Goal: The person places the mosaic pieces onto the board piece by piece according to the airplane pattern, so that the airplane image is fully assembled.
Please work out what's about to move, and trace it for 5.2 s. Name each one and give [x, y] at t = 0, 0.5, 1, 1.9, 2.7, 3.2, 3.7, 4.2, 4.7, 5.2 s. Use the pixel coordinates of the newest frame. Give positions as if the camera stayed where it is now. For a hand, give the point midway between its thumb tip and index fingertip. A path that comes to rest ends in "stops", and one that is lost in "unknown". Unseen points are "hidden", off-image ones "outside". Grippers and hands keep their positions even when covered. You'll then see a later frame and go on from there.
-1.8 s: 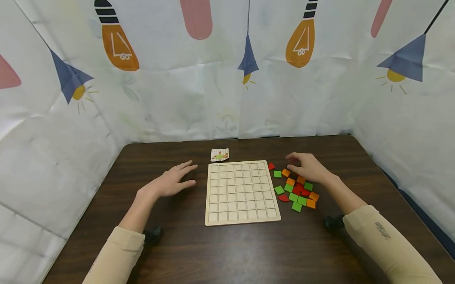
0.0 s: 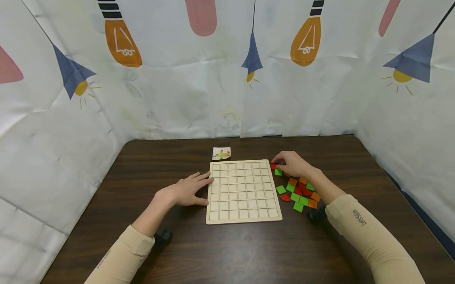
red quarter-circle tile: [274, 166] [276, 164] [276, 166] [277, 166] [274, 168] [270, 172] [267, 176] stops
right hand: [268, 166] [272, 166] [270, 165] [270, 167] [268, 171] [262, 176] [259, 180] [259, 180] [258, 179] [262, 177]

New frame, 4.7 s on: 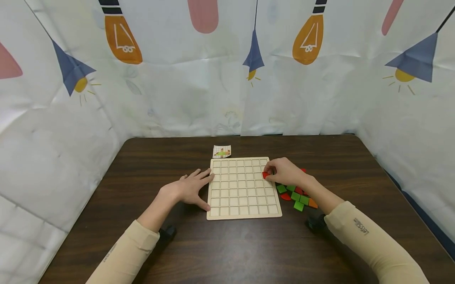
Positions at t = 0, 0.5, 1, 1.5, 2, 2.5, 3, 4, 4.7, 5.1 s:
orange square tile: [293, 181] [293, 181] [293, 181] [293, 181] [292, 180] [293, 177] [291, 176] [292, 175] [290, 174] [288, 173]
right hand: [259, 178] [262, 176] [272, 173] [280, 174] [288, 179] [289, 177] stops

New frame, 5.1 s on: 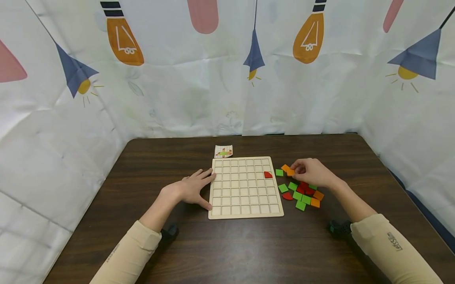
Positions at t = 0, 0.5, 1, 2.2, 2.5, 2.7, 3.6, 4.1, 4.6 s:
orange square tile: [290, 173] [285, 171] [277, 176] [270, 182] stops
right hand: [287, 175] [281, 174] [274, 178] [265, 184] [267, 182] [272, 179] [293, 169] [300, 170] [296, 172]

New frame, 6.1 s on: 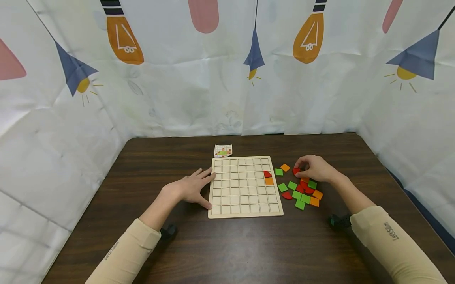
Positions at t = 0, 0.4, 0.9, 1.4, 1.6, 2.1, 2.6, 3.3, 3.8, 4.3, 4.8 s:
red quarter-circle tile: [296, 171] [295, 171] [291, 172] [290, 170] [289, 170] [288, 170] [282, 174] [275, 181] [273, 187] stops
right hand: [291, 174] [289, 175] [287, 174] [288, 172] [287, 171] [284, 170] [278, 174] [272, 181] [269, 186] [267, 188] [267, 190]

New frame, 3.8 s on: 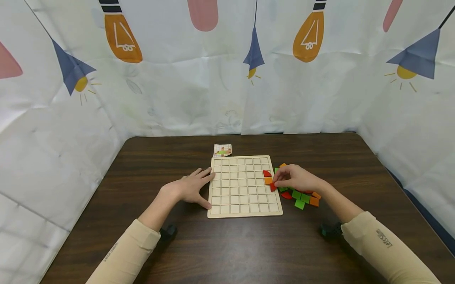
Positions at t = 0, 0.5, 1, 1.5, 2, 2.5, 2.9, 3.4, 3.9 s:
right hand: [269, 186] [267, 188] [267, 190] [266, 190] [268, 184] [273, 177] [278, 172] [281, 167] [280, 169]

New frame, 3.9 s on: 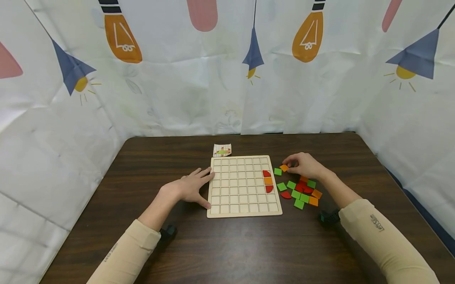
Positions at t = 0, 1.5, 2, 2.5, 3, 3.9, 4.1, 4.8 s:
orange square tile: [284, 168] [265, 172] [261, 180] stops
right hand: [280, 168] [261, 174] [256, 181] [254, 183] [256, 182] [284, 174] [290, 175] [298, 177]

